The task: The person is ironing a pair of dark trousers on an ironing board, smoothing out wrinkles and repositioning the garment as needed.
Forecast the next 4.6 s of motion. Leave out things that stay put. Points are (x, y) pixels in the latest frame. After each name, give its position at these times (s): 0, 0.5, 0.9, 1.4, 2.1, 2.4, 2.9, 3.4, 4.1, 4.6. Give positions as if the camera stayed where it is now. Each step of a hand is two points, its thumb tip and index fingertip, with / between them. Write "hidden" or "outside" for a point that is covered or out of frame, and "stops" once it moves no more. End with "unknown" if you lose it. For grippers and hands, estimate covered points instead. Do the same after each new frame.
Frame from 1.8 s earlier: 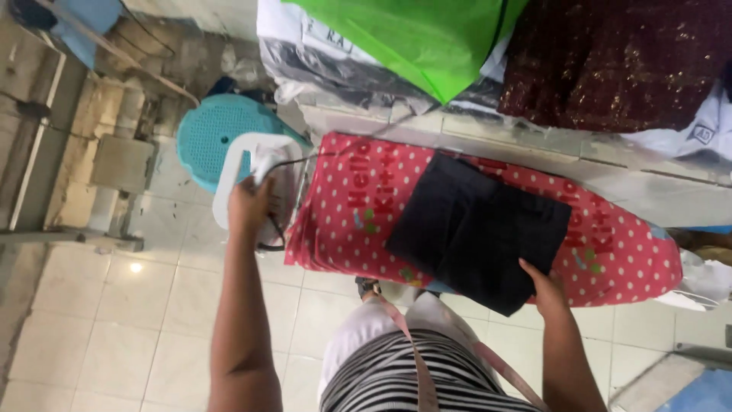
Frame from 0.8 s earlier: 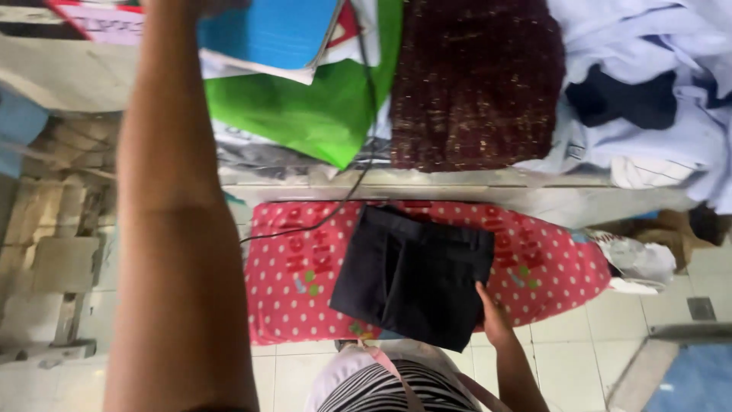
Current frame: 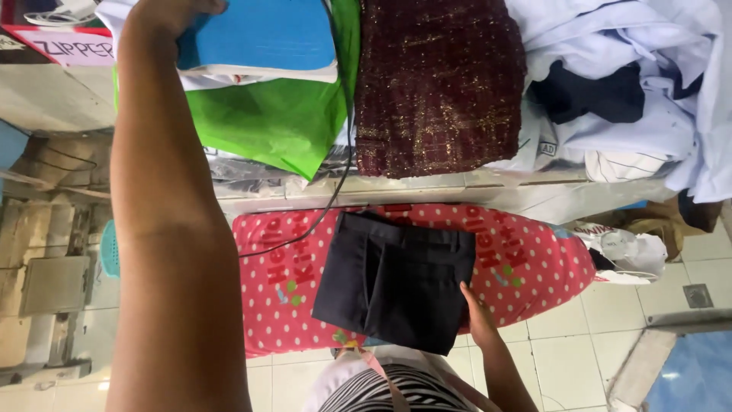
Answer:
folded dark trousers: (396, 282) (398, 279) (397, 281) (419, 278) (400, 280) (400, 284) (401, 289) (402, 288) (252, 249) (49, 120)
stack of notebooks with blue cover: (263, 37) (266, 35) (262, 67) (473, 50) (429, 86) stops
left hand: (280, 121)/(260, 102) (336, 102)/(312, 79) (447, 15)/outside (436, 61)/(398, 56) (346, 275)/(329, 269) (359, 276)/(347, 273) (358, 268)/(365, 276) (345, 275)/(350, 270) (156, 311)/(155, 292) outside
right hand: (465, 294)/(462, 283) (464, 281)/(468, 288) (450, 290)/(452, 289) (464, 316)/(439, 290) (432, 295)/(444, 292) (435, 304)/(451, 293) (445, 308)/(444, 299) (471, 331)/(458, 303) (335, 223)/(329, 186) (185, 61)/(185, 43)

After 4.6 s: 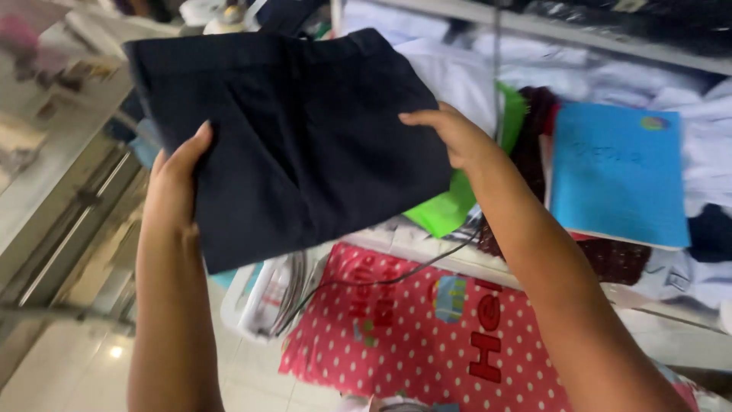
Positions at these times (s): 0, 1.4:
folded dark trousers: (292, 140) (411, 79)
left hand: (215, 125)/(204, 127) (409, 65)/(394, 46)
right hand: (395, 121)/(394, 107) (439, 83)/(458, 65)

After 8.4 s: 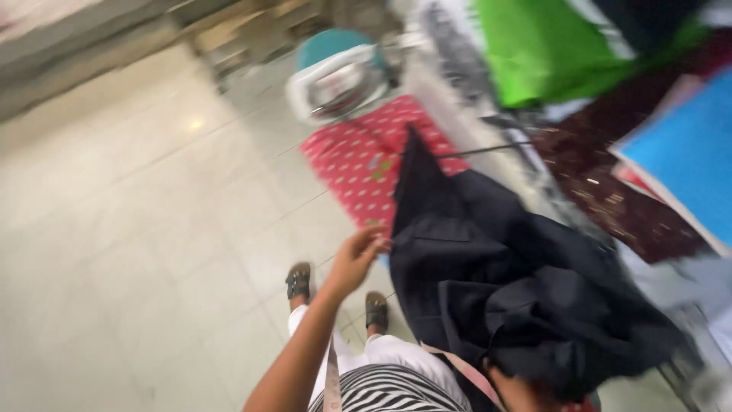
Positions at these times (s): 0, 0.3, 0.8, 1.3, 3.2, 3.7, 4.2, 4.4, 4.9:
long dark navy garment: (520, 280) (515, 268) (378, 335) (278, 388) hidden (656, 307) (521, 247) (508, 252) (452, 247)
left hand: (381, 243)/(386, 231) (364, 278)/(369, 259) outside/(256, 341) outside (266, 335)/(251, 267) (476, 199)/(482, 178) (365, 237)/(370, 210) (371, 253)/(390, 236) (350, 183)/(334, 192)
right hand: (487, 351)/(517, 357) (487, 327)/(509, 320) (322, 380)/(323, 335) outside unknown

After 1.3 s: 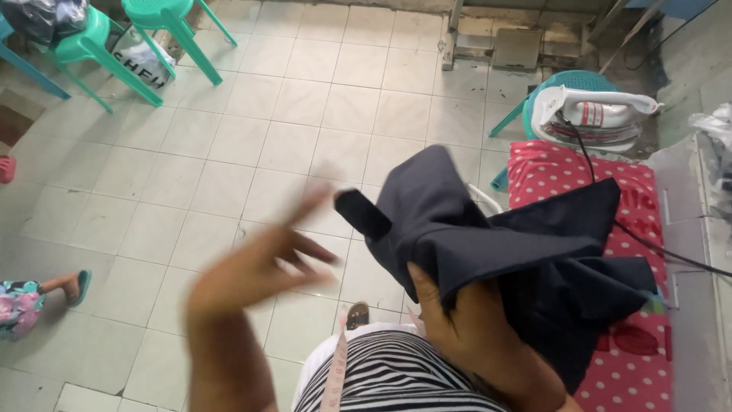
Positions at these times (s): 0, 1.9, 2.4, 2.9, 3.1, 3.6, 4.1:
long dark navy garment: (509, 257) hidden outside (720, 359) (649, 368) (563, 325) (576, 338)
left hand: (311, 270)/(322, 183) (425, 243)/(442, 191) (674, 292)/(693, 281) (552, 238)/(572, 222) (509, 262)/(537, 263) (525, 200)/(497, 198) (525, 199)/(517, 206)

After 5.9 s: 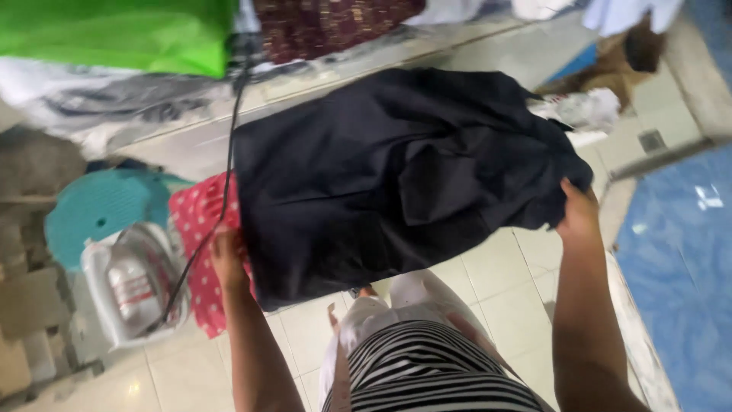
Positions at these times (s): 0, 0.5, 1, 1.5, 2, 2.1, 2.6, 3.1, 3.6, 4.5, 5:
long dark navy garment: (400, 183) (416, 107) (393, 160) (364, 129) (400, 172) (400, 172) (412, 152) (398, 185) (396, 183) (405, 176) (409, 172)
left hand: (227, 227)/(228, 226) (224, 141)/(223, 101) (247, 184)/(250, 174) (211, 204)/(190, 169) (292, 234)/(289, 238) (290, 232)/(283, 238) (256, 217)/(254, 226) (293, 246)/(290, 262) (289, 248)/(280, 265) (279, 193)/(275, 203) (292, 221)/(286, 236)
right hand: (563, 174)/(569, 167) outside (590, 98)/(575, 101) (546, 46)/(540, 48) (549, 126)/(546, 130) (553, 124)/(551, 122) (576, 101)/(577, 92) (553, 136)/(554, 144) (546, 135)/(574, 126) (516, 113)/(528, 107) (490, 128)/(513, 109)

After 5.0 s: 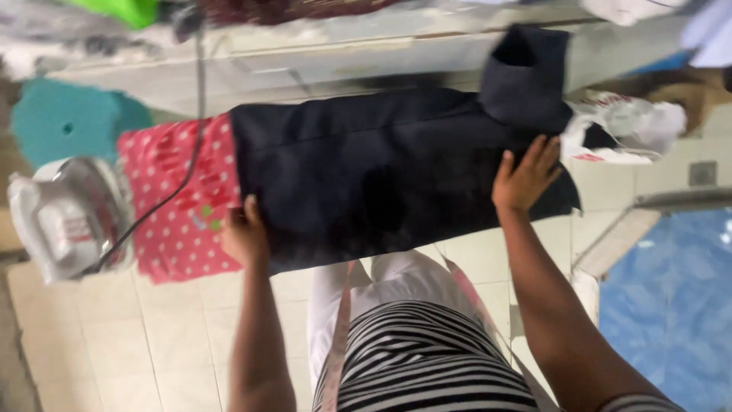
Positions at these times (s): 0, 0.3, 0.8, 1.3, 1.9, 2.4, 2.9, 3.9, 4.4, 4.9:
white electric iron: (71, 219) (71, 219) (71, 219) (71, 219) (69, 223) (120, 240) (161, 203) (249, 233) (247, 194) (246, 193)
long dark navy garment: (400, 172) (409, 167) (415, 171) stops
left hand: (254, 200)/(246, 213) (252, 212)/(246, 223) (162, 194)/(155, 189) (49, 199)/(5, 184) (58, 198)/(9, 201) (94, 220)/(104, 236) (144, 182)/(149, 204) (248, 223)/(242, 237) (244, 171)/(235, 187) (240, 169)/(233, 186)
right hand: (505, 150)/(542, 135) (434, 188)/(460, 161) (325, 215)/(339, 187) (325, 216)/(339, 188) (326, 214)/(339, 187) (325, 215)/(342, 187) stops

